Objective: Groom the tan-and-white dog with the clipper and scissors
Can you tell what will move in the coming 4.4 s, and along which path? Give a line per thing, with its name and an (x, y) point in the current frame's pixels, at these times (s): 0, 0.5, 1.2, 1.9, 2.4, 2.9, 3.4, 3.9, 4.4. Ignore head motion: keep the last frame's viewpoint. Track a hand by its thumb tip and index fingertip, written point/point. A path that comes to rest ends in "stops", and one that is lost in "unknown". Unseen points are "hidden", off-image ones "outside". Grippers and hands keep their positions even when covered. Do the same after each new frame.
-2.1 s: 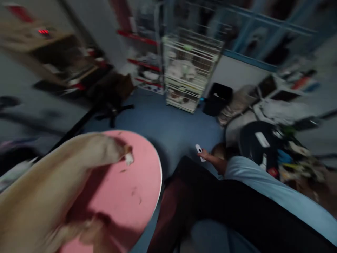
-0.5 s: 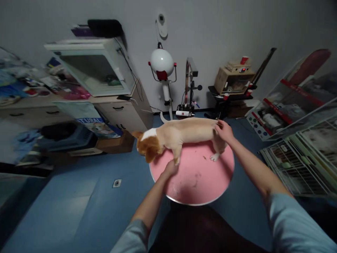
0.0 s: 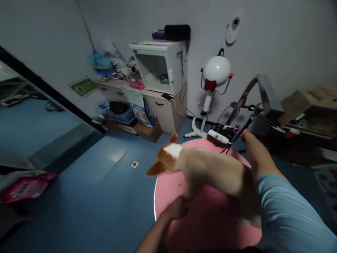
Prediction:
purple and blue nail clippers: hidden (273, 149) (190, 214) (187, 205) (187, 207) (183, 202) (183, 200) (184, 204) (184, 201)
tan-and-white dog: (208, 170) (210, 166) (223, 173) (218, 167) (218, 166) (220, 169) (223, 169) (220, 168) (220, 167)
left hand: (188, 212)/(186, 208) (194, 207)/(194, 205) (192, 211)/(190, 209) (185, 202)/(184, 201) (186, 205)/(184, 203) (184, 200)/(181, 197) (181, 202)/(181, 197) (180, 205)/(182, 202) (179, 202)/(182, 200)

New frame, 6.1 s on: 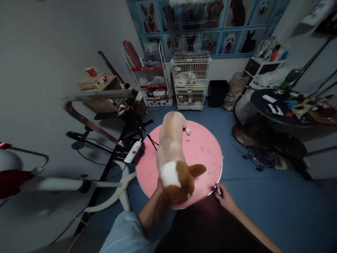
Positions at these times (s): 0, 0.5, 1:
purple and blue nail clippers: (218, 190) (206, 189) (192, 188)
tan-and-white dog: hidden (177, 144) (187, 146)
right hand: (215, 192)/(213, 186) (186, 198)/(185, 194) (188, 194)/(186, 188)

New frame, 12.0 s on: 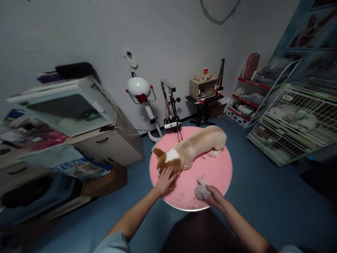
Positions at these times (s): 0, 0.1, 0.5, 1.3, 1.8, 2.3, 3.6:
white wipe: (202, 190) (198, 186) (183, 186) (177, 167) hidden hidden (174, 169)
left hand: (170, 185)/(176, 173) (170, 184)/(177, 174) (174, 174)/(176, 169) (174, 162)/(171, 166) (174, 170)/(168, 170) (174, 170)/(170, 171) (175, 162)/(171, 165)
right hand: (204, 185)/(200, 184) (201, 183)/(198, 182) (188, 184)/(186, 183) (170, 172)/(168, 171) (166, 172)/(167, 173) (164, 174)/(167, 172) (169, 169)/(169, 174)

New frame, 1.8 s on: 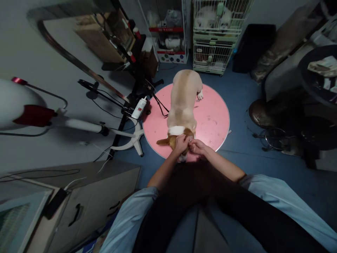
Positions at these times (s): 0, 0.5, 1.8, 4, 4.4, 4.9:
white wipe: hidden hidden (189, 136) (171, 165) (181, 144) (175, 146)
left hand: (189, 138)/(186, 142) (189, 137)/(188, 141) (184, 131)/(183, 137) (177, 142)/(179, 144) (185, 144)/(184, 143) (179, 147)/(176, 145)
right hand: (186, 145)/(188, 145) (186, 148)/(186, 144) (186, 140)/(191, 143) (174, 165)/(175, 164) (175, 143)/(183, 142) (172, 139)/(174, 139)

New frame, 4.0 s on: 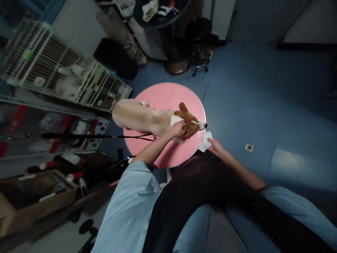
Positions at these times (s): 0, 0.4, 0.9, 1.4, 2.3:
white wipe: (205, 141) (187, 127) (188, 134) (189, 132) (187, 129)
left hand: (184, 130)/(187, 129) (187, 122)/(186, 123) (189, 129)/(187, 131) (189, 128)/(186, 130) unknown
right hand: (206, 138)/(205, 137) (184, 133)/(185, 125) (181, 136)/(181, 134) (181, 136)/(181, 134) (179, 132)/(182, 133)

